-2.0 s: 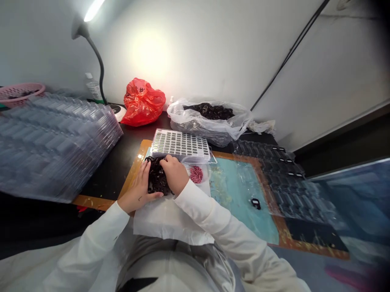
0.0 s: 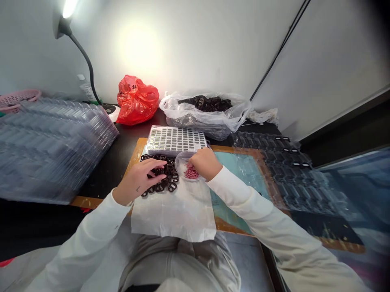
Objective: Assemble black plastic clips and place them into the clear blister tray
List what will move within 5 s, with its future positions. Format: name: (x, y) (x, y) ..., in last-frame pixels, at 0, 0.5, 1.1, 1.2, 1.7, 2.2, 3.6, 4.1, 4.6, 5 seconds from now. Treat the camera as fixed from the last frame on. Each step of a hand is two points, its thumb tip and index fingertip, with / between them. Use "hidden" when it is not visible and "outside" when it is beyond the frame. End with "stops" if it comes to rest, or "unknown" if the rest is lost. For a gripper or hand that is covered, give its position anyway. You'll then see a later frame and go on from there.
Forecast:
black plastic clip: hidden (177, 132) (182, 138) (183, 140) (183, 142) (169, 132) (185, 143) (183, 142) (188, 139) (189, 141)
small rectangular insert: hidden hidden hidden hidden hidden (200, 144) (187, 141) (186, 143) hidden hidden
left hand: (166, 176)/(168, 164) (176, 126)/(176, 121) (180, 139)/(180, 123) (180, 138)/(181, 124) (178, 133)/(185, 138) (164, 126)/(171, 127) (181, 139)/(188, 139) (179, 137)/(186, 137) (185, 141)/(182, 140) (186, 141)/(191, 135)
right hand: (193, 162)/(195, 165) (193, 164)/(191, 165) (180, 143)/(179, 131) (181, 144)/(179, 134) (182, 145)/(183, 133) (201, 145)/(198, 146) (192, 142)/(188, 143) (191, 145)/(187, 146) (192, 141)/(189, 140) (192, 143)/(187, 143)

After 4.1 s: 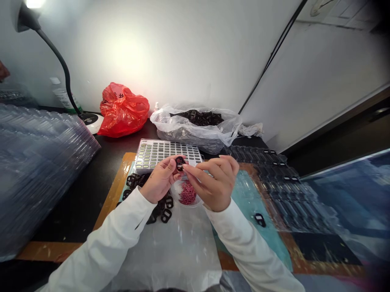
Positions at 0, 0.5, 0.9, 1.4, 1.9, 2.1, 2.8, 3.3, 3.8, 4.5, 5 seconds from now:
black plastic clip: (180, 164) (186, 160) (187, 163) (188, 166) (187, 164) (187, 164) (179, 158) (192, 171) (202, 178) (200, 176) (200, 175)
small rectangular insert: (183, 165) hidden hidden hidden hidden hidden (211, 151) (226, 164) (217, 170) (203, 171) hidden
left hand: (176, 159)/(183, 157) (182, 164)/(177, 160) (183, 163)/(188, 154) (185, 168)/(189, 158) (184, 167)/(188, 158) (184, 166)/(188, 157) (179, 158)/(181, 153) (193, 169)/(194, 168) (201, 177)/(205, 176) (199, 176)/(202, 171) (199, 175)/(202, 170)
right hand: (189, 167)/(184, 169) (190, 163)/(187, 163) (191, 165)/(185, 166) (194, 164)/(191, 166) (191, 165)/(189, 167) (192, 165)/(189, 166) (220, 149)/(218, 147) (226, 166)/(227, 165) (215, 171)/(221, 168) (204, 172)/(207, 169) (206, 172)/(204, 170)

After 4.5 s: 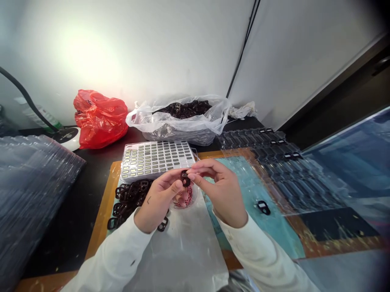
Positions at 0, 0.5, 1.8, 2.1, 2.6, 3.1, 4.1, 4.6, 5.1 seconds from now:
left hand: (182, 180)/(189, 171) (184, 178)/(189, 170) (176, 174)/(178, 171) (176, 175)/(176, 176) (178, 175)/(179, 175) (179, 174)/(177, 174) (176, 181)/(185, 174) (184, 180)/(178, 166) (181, 176)/(181, 171)
right hand: (188, 174)/(191, 169) (192, 172)/(188, 172) (188, 171)/(185, 168) (182, 176)/(179, 166) (182, 175)/(182, 168) (181, 177)/(183, 171) (184, 174)/(187, 170) (184, 173)/(188, 170) (185, 173)/(185, 173)

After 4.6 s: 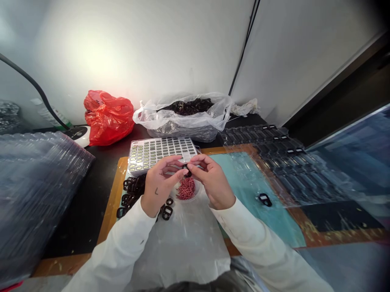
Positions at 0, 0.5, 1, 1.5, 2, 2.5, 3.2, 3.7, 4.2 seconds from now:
black plastic clip: (187, 170) (187, 170) (175, 189) (178, 186) (181, 183) (184, 179) (182, 159) stops
left hand: (188, 170)/(182, 158) (185, 166)/(185, 163) (175, 163)/(177, 163) (176, 185)/(174, 184) (179, 185)/(174, 182) (180, 178)/(177, 177) (182, 158)/(187, 150) (177, 162)/(186, 151) (176, 161)/(185, 151)
right hand: (188, 164)/(192, 162) (189, 163)/(189, 164) (193, 172)/(188, 173) (186, 192)/(182, 195) (185, 191)/(182, 193) (192, 180)/(185, 180) (184, 155)/(185, 154) (187, 156)/(187, 156) (188, 159)/(189, 158)

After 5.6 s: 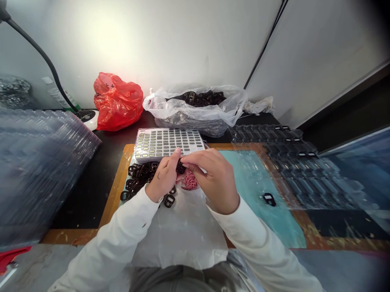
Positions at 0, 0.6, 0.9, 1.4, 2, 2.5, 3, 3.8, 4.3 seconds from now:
black plastic clip: (181, 166) (182, 168) (181, 167) (175, 161) (176, 162) (182, 164) (184, 165) (178, 160) (170, 154)
left hand: (181, 147)/(182, 173) (180, 147)/(180, 174) (180, 146)/(179, 173) (172, 143)/(182, 165) (172, 144)/(183, 163) (174, 147)/(191, 161) (181, 149)/(192, 163) (168, 143)/(188, 157) (158, 136)/(178, 156)
right hand: (190, 160)/(180, 162) (190, 160)/(182, 163) (187, 160)/(179, 160) (185, 169)/(174, 157) (188, 166)/(175, 156) (186, 160)/(182, 159) (188, 158)/(186, 160) (192, 165)/(182, 156) (197, 157)/(193, 149)

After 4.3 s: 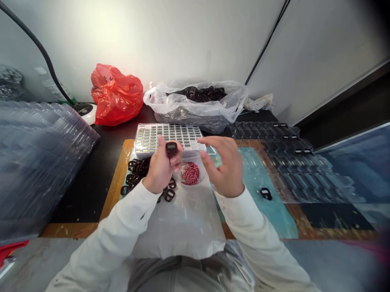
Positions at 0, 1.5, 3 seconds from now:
black plastic clip: (172, 149) (159, 144) (179, 155)
left hand: (160, 131)/(180, 151) (149, 128)/(167, 144) (172, 139)/(188, 154)
right hand: (199, 153)/(196, 144) (189, 168)/(184, 171) (187, 154)/(181, 154)

